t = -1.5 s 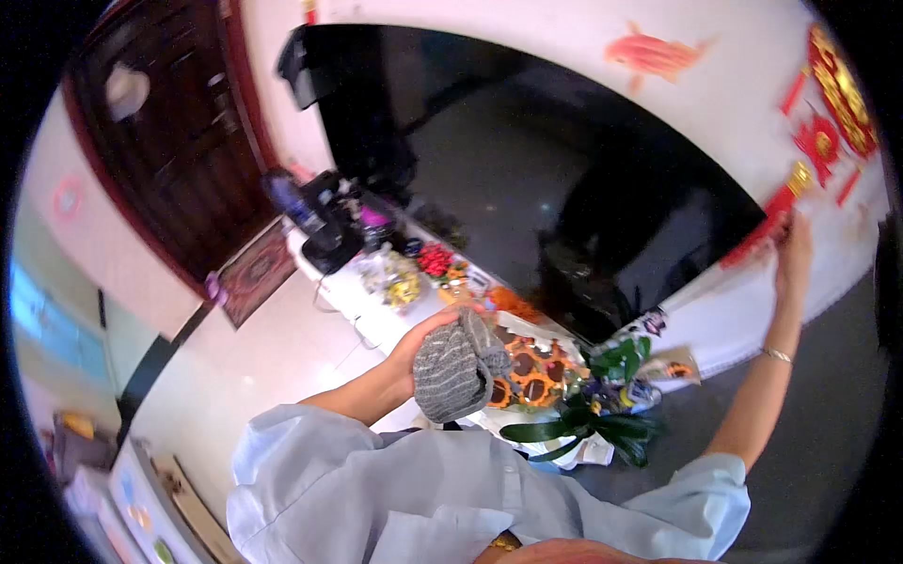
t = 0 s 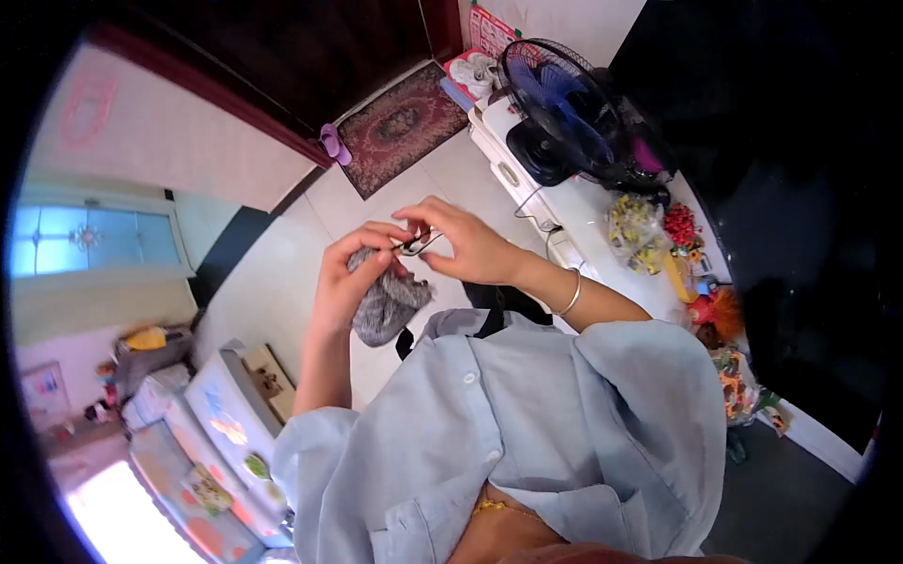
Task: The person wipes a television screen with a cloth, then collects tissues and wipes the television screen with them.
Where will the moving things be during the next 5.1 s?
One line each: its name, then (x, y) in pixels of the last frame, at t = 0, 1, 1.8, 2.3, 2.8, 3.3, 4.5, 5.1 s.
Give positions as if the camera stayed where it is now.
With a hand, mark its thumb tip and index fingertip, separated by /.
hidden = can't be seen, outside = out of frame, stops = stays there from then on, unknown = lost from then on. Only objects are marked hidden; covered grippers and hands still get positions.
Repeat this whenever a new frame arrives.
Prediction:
gray striped cloth: (387, 300) (438, 190) (426, 187) (467, 88) outside outside (589, 324) (621, 322)
black sun visor: (864, 399) (864, 399) (864, 399) (864, 399) outside outside (631, 334) (651, 306)
thin-framed eyeglasses: (413, 244) (542, 178) hidden hidden hidden hidden hidden hidden
left hand: (389, 252)/(394, 250) (472, 173)/(481, 167) (449, 162)/(453, 164) (488, 51)/(495, 57) outside outside (625, 319)/(622, 308) (643, 317)/(649, 300)
right hand: (425, 259)/(402, 226) (558, 199)/(552, 198) (601, 207)/(611, 203) (658, 200)/(656, 193) (699, 10)/(714, 11) outside (607, 352)/(608, 352) (625, 323)/(627, 329)

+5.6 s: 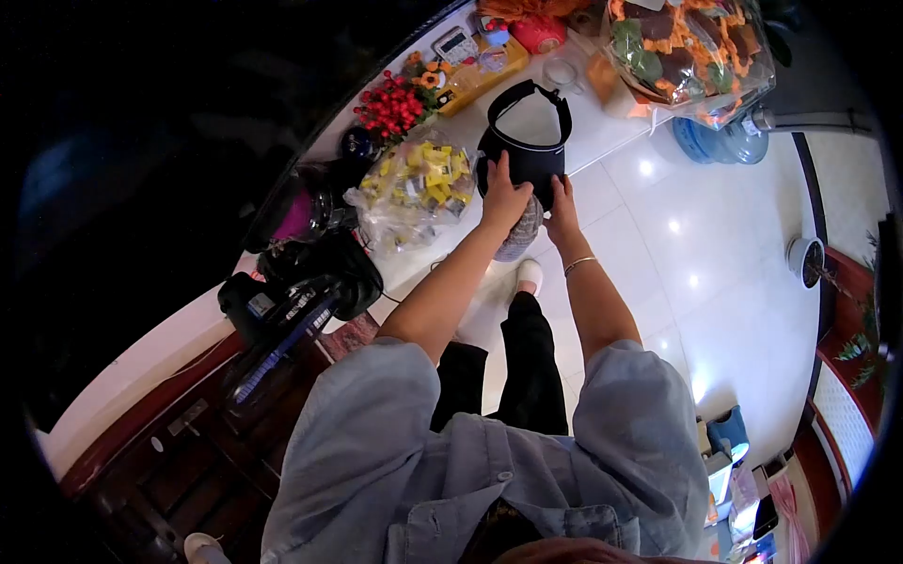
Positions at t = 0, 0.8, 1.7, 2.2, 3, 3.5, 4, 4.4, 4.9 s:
gray striped cloth: (522, 228) (514, 208) (339, 533) hidden hidden hidden hidden hidden (88, 471)
black sun visor: (525, 141) (524, 119) stops
left hand: (531, 187)/(510, 155) (527, 170)/(519, 136) (134, 451)/(166, 267) unknown
right hand: (553, 181)/(564, 177) (530, 172)/(554, 160) (346, 540)/(318, 549) unknown

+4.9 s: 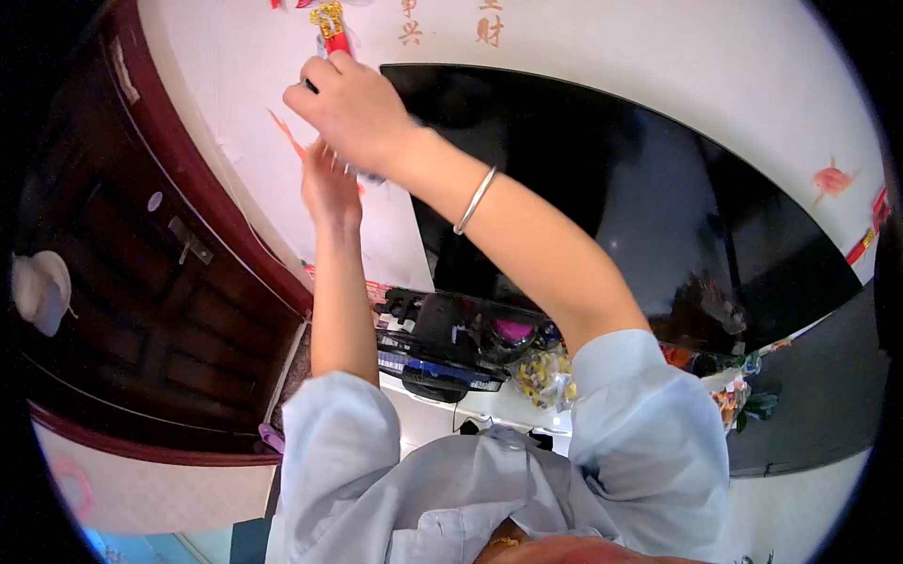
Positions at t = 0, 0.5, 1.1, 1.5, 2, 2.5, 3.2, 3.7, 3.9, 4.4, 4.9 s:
gray striped cloth: (353, 158) (302, 114) (739, 181) (847, 282) (843, 303) (831, 318) (727, 365) (707, 363) (699, 360) stops
left hand: (312, 142)/(333, 126) (271, 140)/(316, 102) (382, 71)/(380, 62) (376, 63)/(375, 69) (338, 63)/(340, 61) (336, 61)/(339, 61) (342, 56)/(337, 57) (386, 51)/(364, 47) (328, 51)/(320, 48) (481, 69)/(459, 58) (679, 416)/(676, 383)
right hand: (319, 110)/(302, 98) (313, 121)/(288, 106) (748, 177)/(750, 154) (853, 278)/(856, 263) (852, 300)/(857, 292) (842, 317)/(847, 309) (727, 365)/(727, 362) (717, 364)/(714, 362) (709, 358)/(705, 358) (714, 358)/(710, 356) (703, 361)/(699, 353)

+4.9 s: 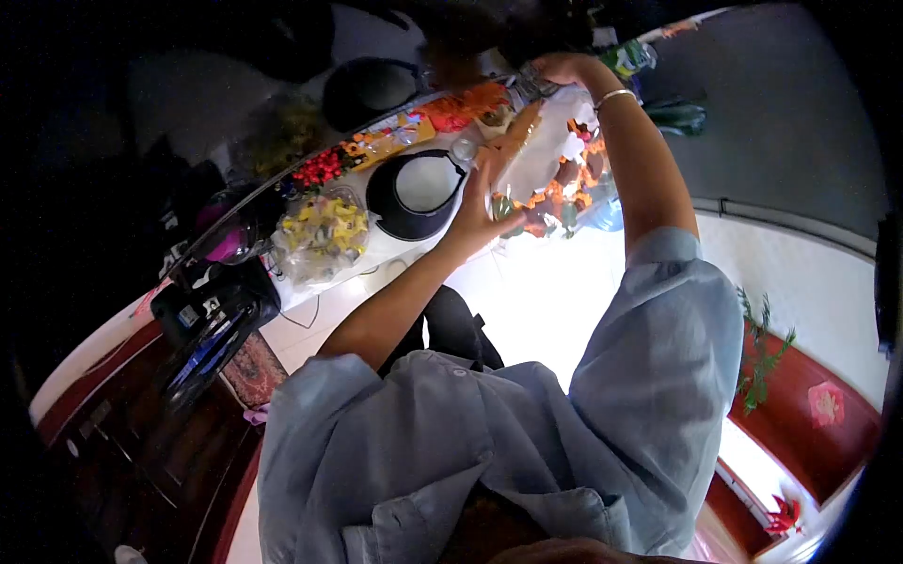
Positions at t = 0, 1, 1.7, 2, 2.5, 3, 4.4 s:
gray striped cloth: (531, 85) (474, 105) (417, 129) (308, 183) (176, 275) (181, 284) (165, 318)
left hand: (519, 218)/(486, 158) (526, 128)/(506, 119) (397, 119)/(403, 112) (290, 176)/(291, 167) (175, 288)/(172, 285) (176, 369)/(160, 351) (174, 407)/(171, 404)
right hand: (538, 87)/(526, 74) (483, 101)/(477, 97) (420, 112)/(411, 111) (298, 162)/(294, 167) (178, 268)/(182, 265) (178, 278)/(173, 273) (167, 314)/(166, 313)

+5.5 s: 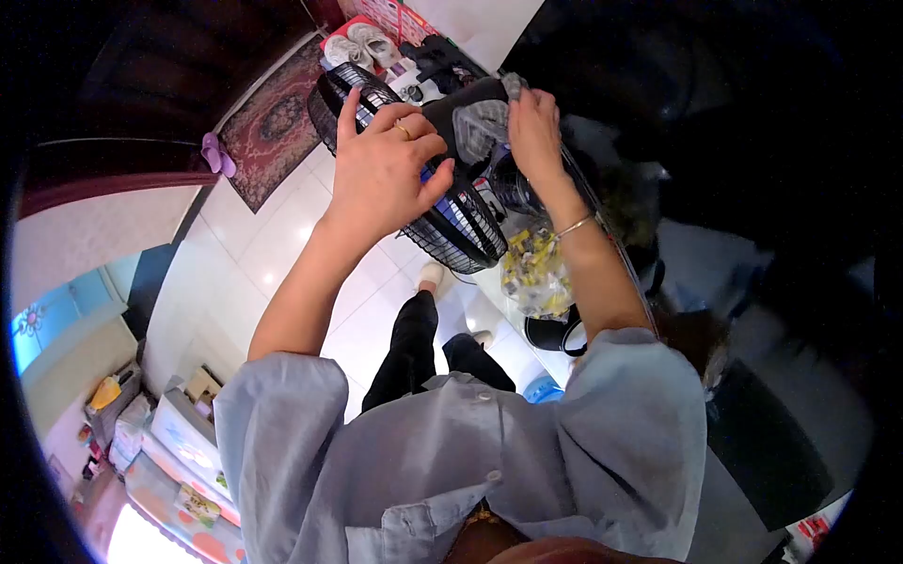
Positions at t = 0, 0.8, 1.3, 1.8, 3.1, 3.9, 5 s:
gray striped cloth: (484, 124) (499, 163) (471, 146) hidden (160, 485) (130, 486) (101, 458)
left hand: (442, 163)/(436, 150) (438, 151)/(432, 141) (441, 151)/(437, 141) (444, 155)/(440, 142) (171, 484)/(146, 484) (130, 487)/(129, 489) (100, 459)/(101, 457)
right hand: (512, 107)/(519, 93) (523, 150)/(504, 139) (498, 145)/(517, 120) (440, 132)/(428, 117) (149, 479)/(148, 475) (113, 476)/(117, 478) (91, 432)/(91, 432)

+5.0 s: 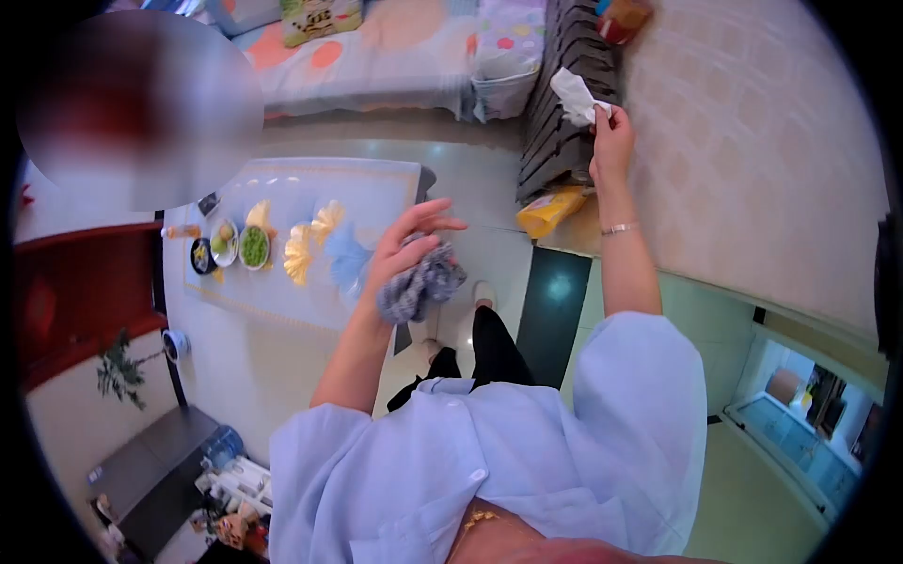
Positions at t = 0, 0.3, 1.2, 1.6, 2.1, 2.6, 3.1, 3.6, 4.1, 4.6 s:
gray striped cloth: (419, 282) (399, 291) (285, 536) (260, 539) outside outside outside (315, 555) (324, 546) (324, 546)
white tissue: (576, 97) (443, 189) (244, 523) (230, 525) outside outside outside outside (264, 551) outside
left hand: (437, 236)/(450, 212) (408, 237)/(356, 192) (259, 532)/(253, 514) (243, 533)/(240, 526) outside outside outside (317, 557)/(314, 554) (299, 548)/(296, 550) outside
right hand: (596, 109)/(595, 107) (464, 165)/(461, 170) (225, 521)/(225, 520) (213, 518)/(220, 521) outside outside outside outside (257, 553)/(261, 552) outside

